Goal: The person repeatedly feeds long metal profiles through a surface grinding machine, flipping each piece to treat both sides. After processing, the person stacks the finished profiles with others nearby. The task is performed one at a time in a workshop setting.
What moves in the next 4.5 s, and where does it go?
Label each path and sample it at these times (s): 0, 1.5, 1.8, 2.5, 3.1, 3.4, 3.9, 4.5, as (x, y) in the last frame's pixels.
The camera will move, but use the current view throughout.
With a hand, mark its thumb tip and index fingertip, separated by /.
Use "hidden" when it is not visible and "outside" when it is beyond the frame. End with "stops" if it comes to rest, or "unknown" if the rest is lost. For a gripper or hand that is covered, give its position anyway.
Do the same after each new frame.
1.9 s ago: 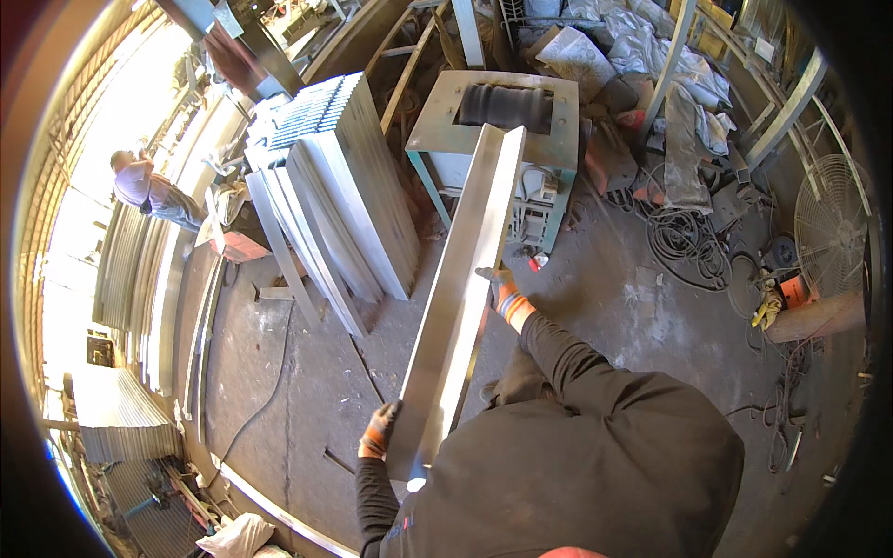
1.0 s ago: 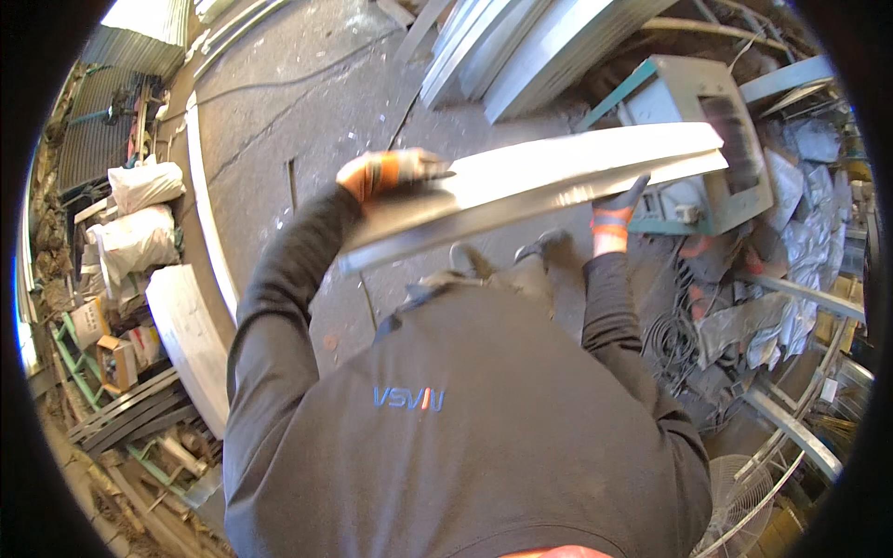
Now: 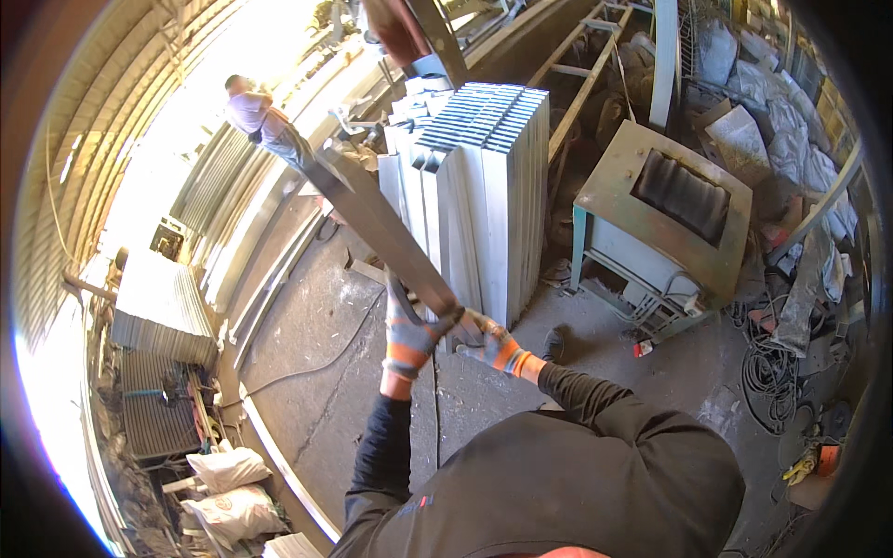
pair of flat silver metal profiles: (412, 265) (466, 237) (461, 224) (466, 211) (459, 238) (531, 305) (584, 358) (611, 156)
left hand: (461, 313)/(407, 269) (456, 248)/(438, 234) (464, 243)/(436, 228) (407, 209)/(399, 195) (396, 287)/(398, 285) (440, 323)/(446, 333) (514, 303)/(529, 306) (534, 238)/(538, 187)
right hand: (460, 345)/(459, 311) (476, 245)/(477, 231) (465, 230)/(475, 221) (473, 188)/(488, 188) (477, 207)/(499, 201) (614, 228)/(639, 240) unknown

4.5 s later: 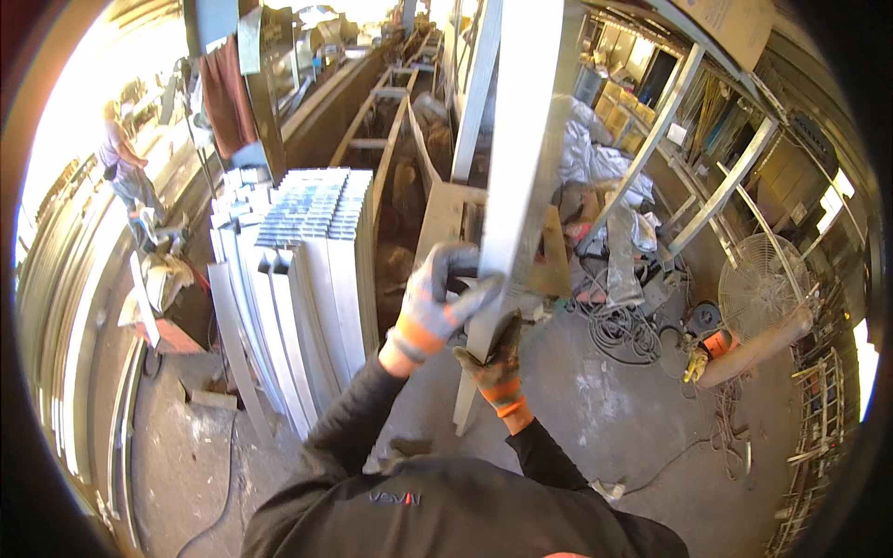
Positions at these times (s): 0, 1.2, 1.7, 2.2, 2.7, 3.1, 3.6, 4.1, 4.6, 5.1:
pair of flat silver metal profiles: (509, 223) (425, 250) (427, 249) (393, 247) (435, 242) (458, 288) (491, 306) (498, 276) (508, 240) (505, 302)
left hand: (490, 299)/(468, 261) (326, 333)/(360, 337) (321, 340)/(347, 353) (337, 377)/(343, 391) (334, 382)/(343, 371) (419, 418)/(374, 360) (408, 443)/(373, 396) (460, 372)/(449, 361) (498, 283)/(492, 289) (490, 388)/(479, 391)
right hand: (457, 348)/(512, 308) (432, 295)/(422, 284) (445, 310)/(421, 285) (379, 304)/(401, 275) (417, 320)/(415, 304) (479, 312)/(427, 286) (494, 285)/(492, 285) (493, 248)/(509, 235) (502, 201)/(507, 194) (495, 271)/(501, 258)

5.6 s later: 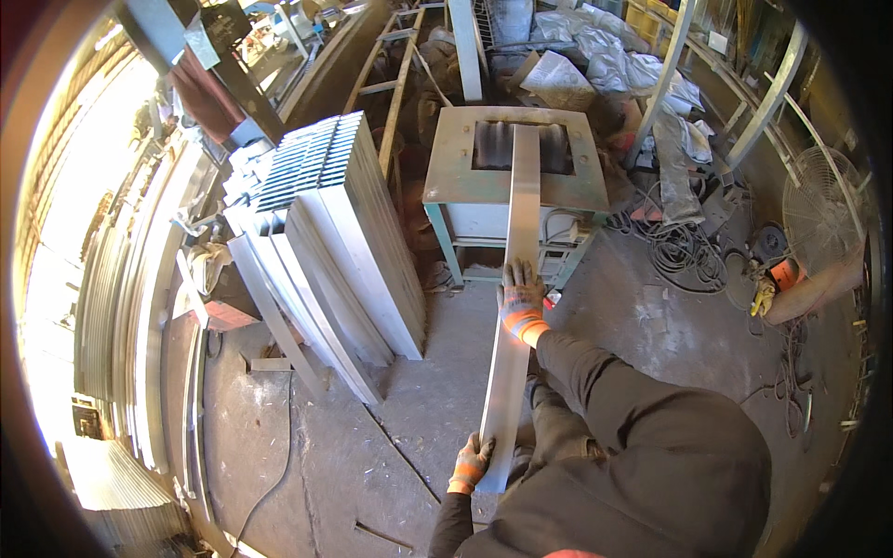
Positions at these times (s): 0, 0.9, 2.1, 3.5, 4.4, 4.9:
pair of flat silver metal profiles: (516, 307) (541, 185) (537, 314) (366, 264) (357, 293) (357, 293)
square metal tube with mitred ends: (339, 286) (339, 286) (339, 286) (339, 286) (329, 284) (299, 335)
left hand: (493, 440)/(486, 436) (548, 260)/(533, 264) (521, 442)/(513, 445) (431, 496)/(429, 499) (412, 487)/(409, 488) (380, 478)/(348, 475)
right hand: (498, 289)/(508, 263) (525, 149)/(529, 138) (522, 310)/(531, 284) (353, 310)/(368, 295) (302, 296)/(318, 283) (305, 363)/(299, 349)

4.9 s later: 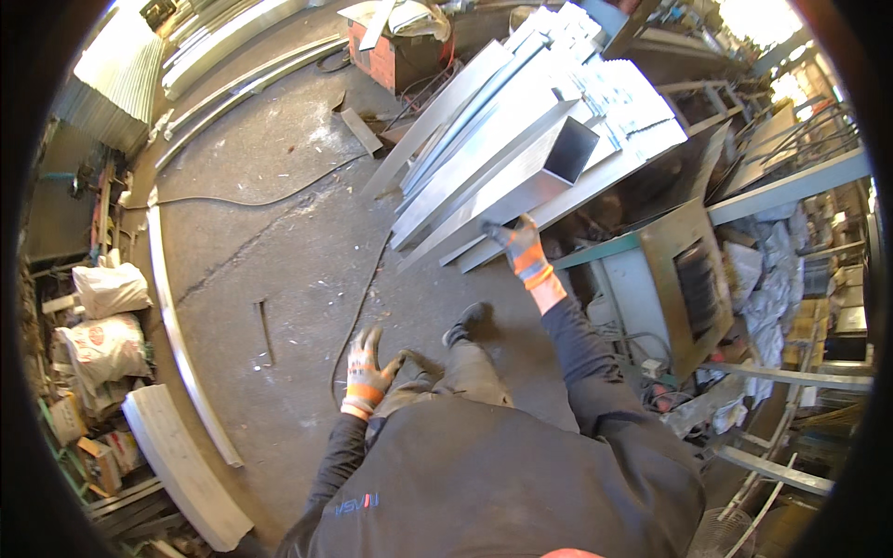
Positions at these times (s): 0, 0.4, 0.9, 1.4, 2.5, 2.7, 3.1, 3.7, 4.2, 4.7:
square metal tube with mitred ends: (500, 198) (502, 264) (477, 308) (496, 268) (640, 323) (664, 316) (690, 312) (637, 348) (644, 361) (700, 313)
left hand: (403, 361)/(378, 328) (409, 369)/(370, 327) (367, 395)/(330, 367) (395, 406)/(362, 352) (546, 379)/(530, 377) (603, 355)/(590, 354) (663, 332)/(644, 335) (540, 400)/(523, 401) (533, 441)/(532, 408) (662, 365)/(663, 338)
right hand: (484, 228)/(488, 209) (511, 315)/(500, 273) (527, 319)/(519, 249) (470, 346)/(526, 261) (656, 306)/(674, 304) (687, 295)/(697, 291) (721, 288)/(729, 285) (650, 339)/(665, 334) (657, 355)/(673, 346) (721, 288)/(728, 283)

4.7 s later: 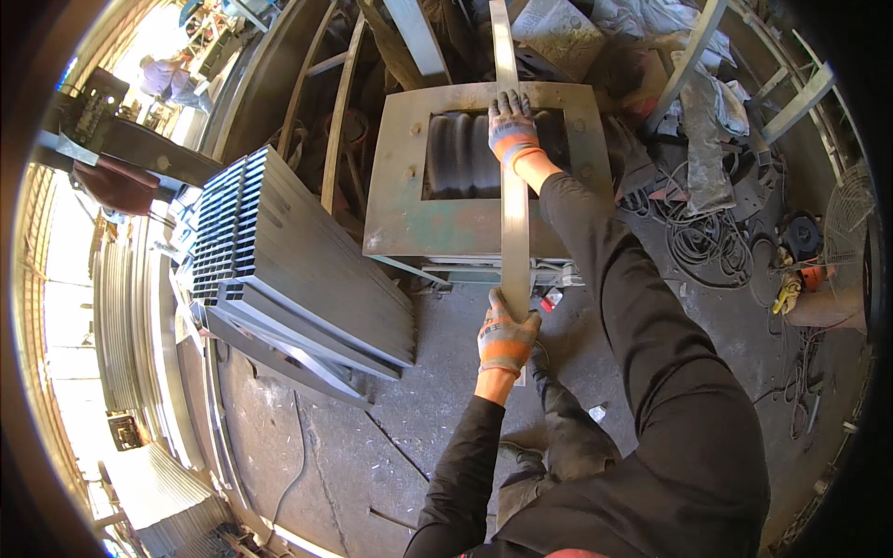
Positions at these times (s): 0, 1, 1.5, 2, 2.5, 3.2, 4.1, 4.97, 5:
square metal tube with mitred ends: (513, 181) (502, 390) (518, 205) (528, 249) (512, 382) (508, 192) (476, 428) (345, 467) (389, 440)
left hand: (534, 315)/(498, 292) (497, 541)/(471, 516) (539, 362)/(506, 341) (531, 413)/(497, 388) (504, 532)/(474, 510) (524, 340)/(487, 317) (467, 548)/(445, 538) (442, 554)/(380, 556) (448, 549)/(389, 553)
right hand: (494, 120)/(496, 100) (493, 395)/(491, 369) (496, 149)/(492, 120) (512, 201)/(512, 174) (495, 393)/(491, 364) (482, 134)/(488, 108) (460, 459)/(440, 424) outside/(344, 533) (410, 527)/(384, 484)

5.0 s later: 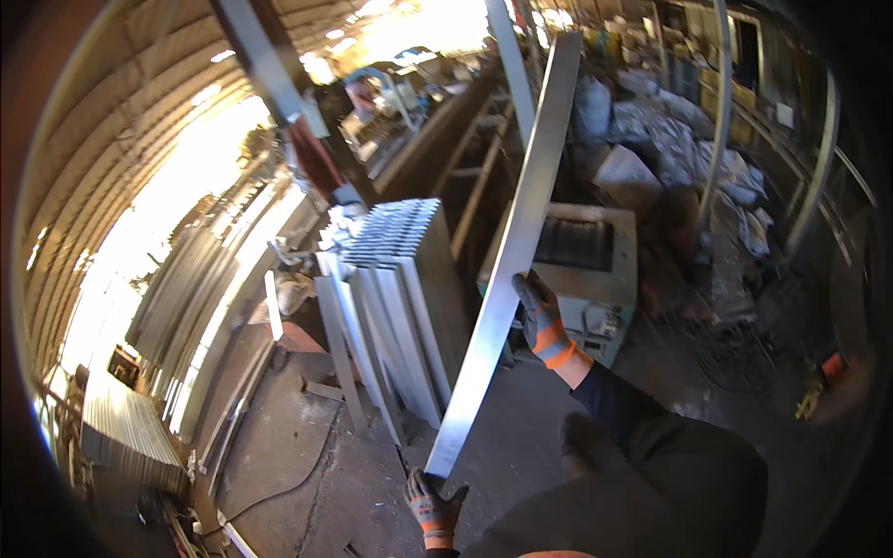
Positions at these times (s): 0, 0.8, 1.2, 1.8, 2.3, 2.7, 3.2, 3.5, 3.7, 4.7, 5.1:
square metal tube with mitred ends: (513, 265) (569, 264) (574, 280) (542, 370) (563, 299) (577, 280) (552, 350) (547, 372) (554, 344) (559, 329) (538, 384)
left hand: (467, 489)/(415, 470) (561, 358)/(539, 351) (560, 390)/(538, 383) (489, 528)/(468, 521) (535, 421)/(522, 407) (550, 363)/(544, 360) (498, 487)/(496, 484) (485, 517)/(487, 514) (491, 485)/(497, 491) (516, 453)/(514, 457) (476, 518)/(479, 522)
right hand: (518, 279)/(513, 262) (566, 227)/(564, 214) (569, 248)/(577, 235) (530, 363)/(545, 341) (558, 270)/(563, 252) (574, 247)/(577, 235) (538, 344)/(544, 322) (526, 387)/(531, 362) (539, 346)/(545, 313) (547, 319)/(552, 303) (519, 389)/(524, 363)

